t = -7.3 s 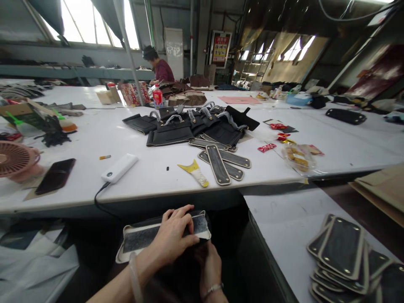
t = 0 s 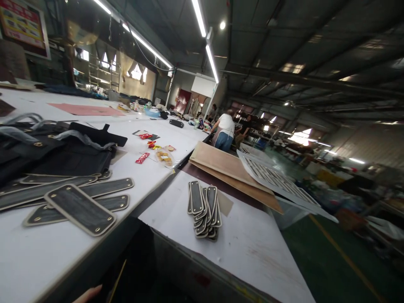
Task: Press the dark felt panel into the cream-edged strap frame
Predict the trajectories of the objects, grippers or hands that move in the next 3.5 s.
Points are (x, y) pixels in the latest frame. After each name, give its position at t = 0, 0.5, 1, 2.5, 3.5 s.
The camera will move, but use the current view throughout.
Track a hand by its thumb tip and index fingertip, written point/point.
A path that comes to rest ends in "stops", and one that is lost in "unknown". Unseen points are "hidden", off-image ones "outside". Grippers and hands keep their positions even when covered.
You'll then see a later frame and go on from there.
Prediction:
yellow forked scraper tool: hidden (111, 275) (133, 297) outside outside

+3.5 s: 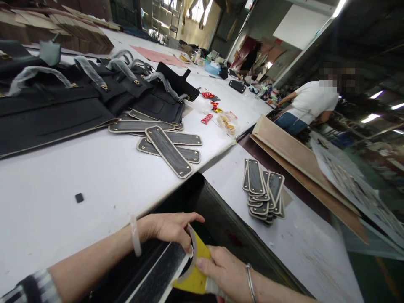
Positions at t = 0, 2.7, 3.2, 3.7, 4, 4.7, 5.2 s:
black bag piece with cream-edged frame and dark felt panel: (158, 278) hidden outside outside outside outside outside
yellow forked scraper tool: (198, 271) hidden (172, 228) (193, 235) (205, 240) (194, 226) (197, 230)

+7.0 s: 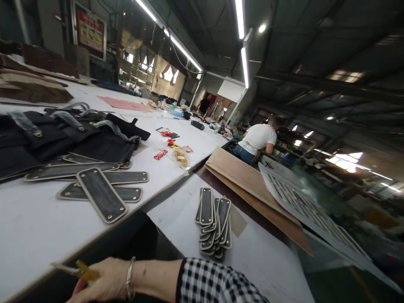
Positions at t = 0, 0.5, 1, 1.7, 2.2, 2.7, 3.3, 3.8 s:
yellow forked scraper tool: (86, 272) (81, 275) outside hidden hidden hidden hidden hidden
right hand: outside outside/(80, 300) outside unknown

